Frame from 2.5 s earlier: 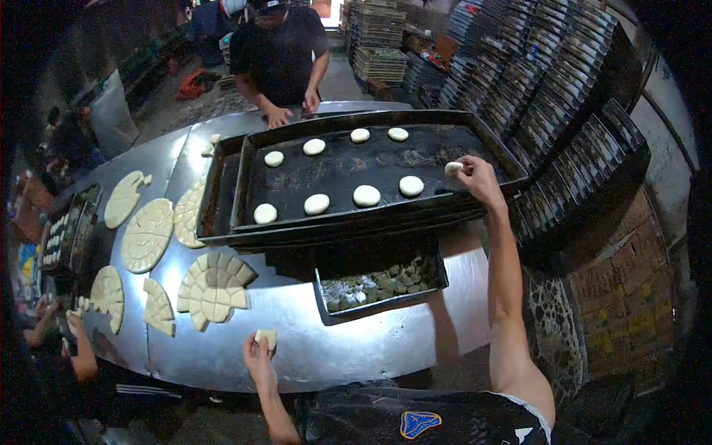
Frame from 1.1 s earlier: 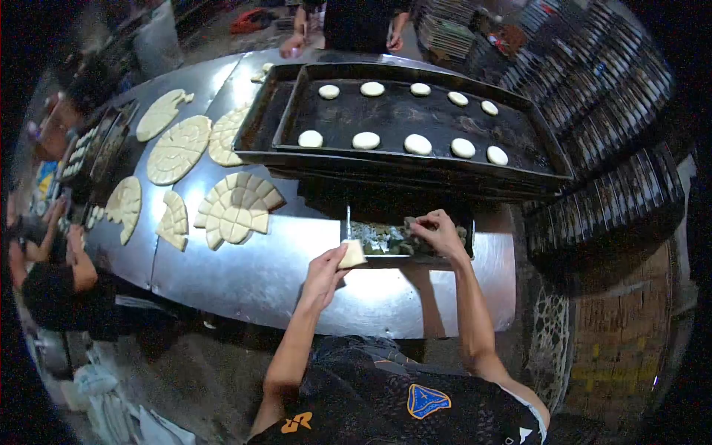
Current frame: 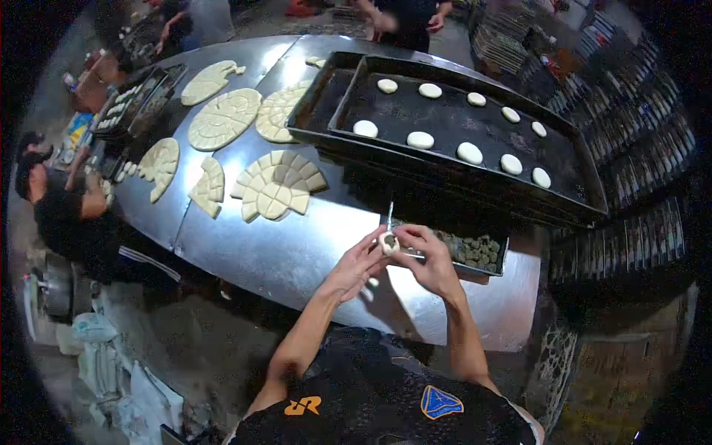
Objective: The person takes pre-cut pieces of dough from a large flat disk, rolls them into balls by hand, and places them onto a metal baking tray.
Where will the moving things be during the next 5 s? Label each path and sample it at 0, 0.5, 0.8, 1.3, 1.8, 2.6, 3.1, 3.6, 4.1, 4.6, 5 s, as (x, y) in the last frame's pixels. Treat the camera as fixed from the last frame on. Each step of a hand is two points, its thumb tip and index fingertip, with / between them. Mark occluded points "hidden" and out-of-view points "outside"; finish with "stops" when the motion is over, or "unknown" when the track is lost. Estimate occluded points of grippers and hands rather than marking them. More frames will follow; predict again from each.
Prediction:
piece of pale dough: (388, 243) (353, 247) (337, 253) (335, 255) (429, 230) (574, 186) (581, 183) (491, 202) (362, 271) (393, 97) (383, 105)
left hand: (383, 248)/(388, 232) (345, 244)/(346, 238) (327, 245)/(335, 242) (308, 246)/(313, 240) (238, 265)/(243, 260) (295, 236)/(300, 234) (291, 245)/(291, 239) (358, 244)/(365, 242) (355, 276)/(355, 258) (267, 273)/(268, 262) (235, 265)/(240, 259)
right hand: (398, 252)/(398, 234) (358, 250)/(358, 237) (339, 257)/(339, 246) (335, 257)/(335, 253) (308, 238)/(319, 228) (570, 194)/(576, 187) (581, 186)/(585, 180) (503, 214)/(499, 195) (372, 268)/(369, 248) (392, 99)/(395, 87) (384, 105)/(389, 97)

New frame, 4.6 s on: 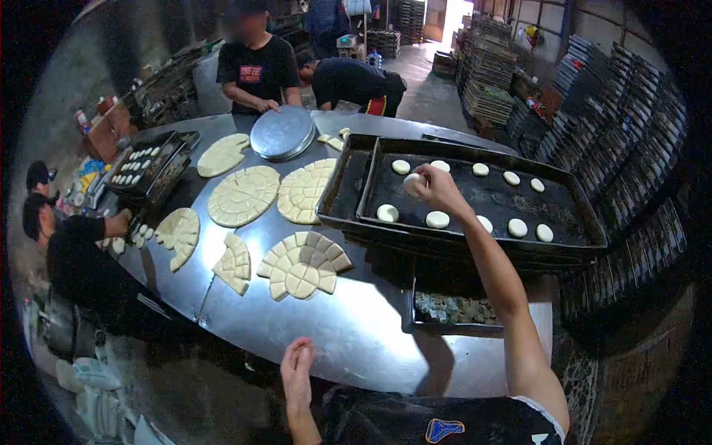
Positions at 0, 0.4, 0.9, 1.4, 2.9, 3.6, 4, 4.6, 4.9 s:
piece of pale dough: (414, 184) (400, 187) stops
piece of pale dough: (277, 290) (277, 290) (277, 290) (277, 290) (431, 312) (429, 315) (398, 334) (368, 334) (363, 326)
dark green filling lump: hidden hidden hidden hidden (447, 301) (419, 321) (400, 334) hidden hidden
left hand: (310, 350)/(308, 340) (275, 343)/(278, 337) (306, 326)/(308, 320) (284, 293)/(270, 296) (427, 306)/(429, 311) (427, 318)/(429, 309) (395, 337)/(396, 322) (362, 330)/(366, 323) (355, 329)/(358, 324)
right hand: (413, 186)/(414, 174) (401, 188)/(404, 178) (535, 220)/(539, 215) (493, 284)/(490, 279) (453, 308)/(454, 298) (440, 324)/(436, 310) (409, 346)/(403, 330) (377, 342)/(373, 331) (367, 336)/(363, 328)

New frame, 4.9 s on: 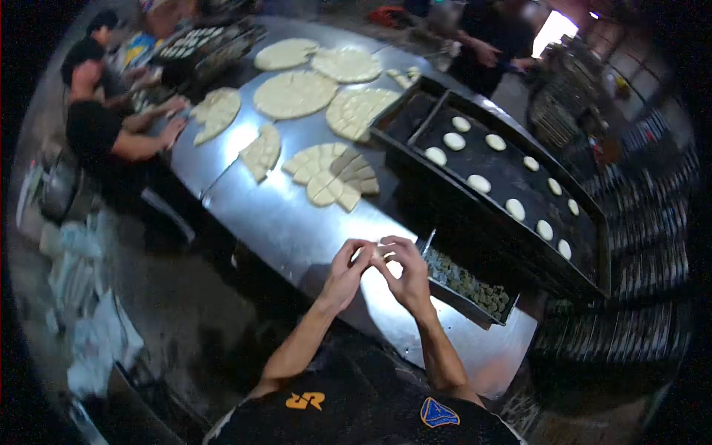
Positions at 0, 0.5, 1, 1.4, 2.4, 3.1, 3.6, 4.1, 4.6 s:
piece of pale dough: (375, 250) (369, 267) (371, 275) (392, 272) (495, 158) (491, 176) stops
piece of pale dough: (304, 176) (304, 176) (303, 182) (303, 178) (265, 215) (430, 287) (407, 285) (434, 273) (468, 270)
left hand: (367, 249)/(371, 246) (269, 259)/(275, 253) (314, 182)/(308, 192) (307, 166)/(297, 173) (255, 217)/(256, 212) (420, 291)/(423, 278) (407, 284)/(406, 281) (429, 266)/(430, 269) (468, 264)/(468, 268)
right hand: (378, 259)/(377, 250) (379, 228)/(387, 222) (382, 275)/(384, 269) (396, 283)/(395, 269) (493, 159)/(496, 154) (425, 291)/(427, 284) (496, 288)/(501, 289) (482, 277)/(483, 278) (464, 288)/(477, 274)

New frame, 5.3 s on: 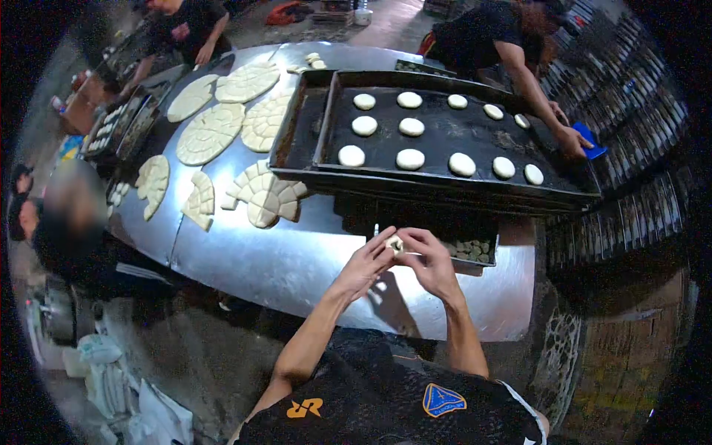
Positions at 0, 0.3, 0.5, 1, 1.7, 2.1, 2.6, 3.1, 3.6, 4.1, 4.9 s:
piece of pale dough: (394, 245) (354, 250) (323, 251) (317, 270) (331, 275) (453, 125) (463, 116) stops
piece of pale dough: (288, 211) (288, 211) (288, 211) (288, 211) (286, 213) (300, 210) (275, 264) (289, 269) (326, 261) (345, 279) (390, 257)
left hand: (392, 248)/(393, 230) (345, 247)/(356, 237) (321, 248)/(328, 236) (292, 255)/(288, 245) (286, 219)/(285, 219) (300, 207)/(288, 206) (273, 263)/(267, 257) (285, 268)/(282, 261) (318, 263)/(317, 249) (344, 275)/(347, 270) (384, 247)/(391, 251)
right hand: (404, 252)/(403, 236) (359, 256)/(356, 240) (333, 254)/(330, 239) (326, 265)/(325, 261) (330, 274)/(333, 262) (454, 132)/(459, 123) (392, 188)/(397, 163) (388, 167)/(392, 148) (344, 239)/(347, 214) (475, 235)/(476, 231) (416, 256)/(421, 244)

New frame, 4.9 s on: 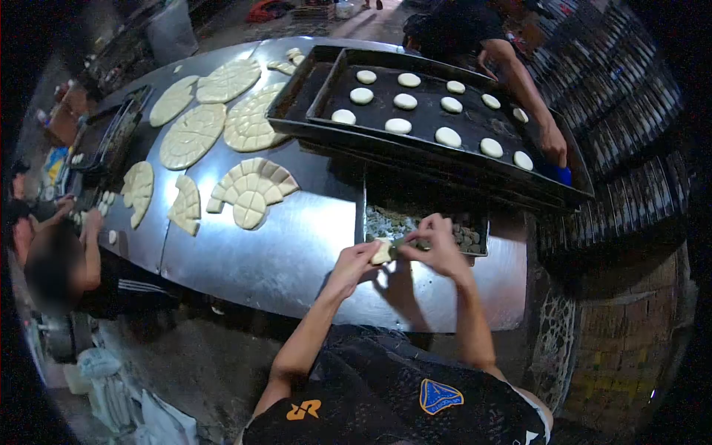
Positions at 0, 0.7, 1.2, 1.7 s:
piece of pale dough: (380, 253) (357, 244) (325, 252) (312, 247)
left hand: (374, 243)/(381, 246) (359, 254)/(355, 233) (328, 254)/(333, 239) (306, 249)/(308, 241)
right hand: (407, 250)/(412, 238) (365, 248)/(362, 236) (338, 257)/(335, 245) (321, 247)/(317, 236)

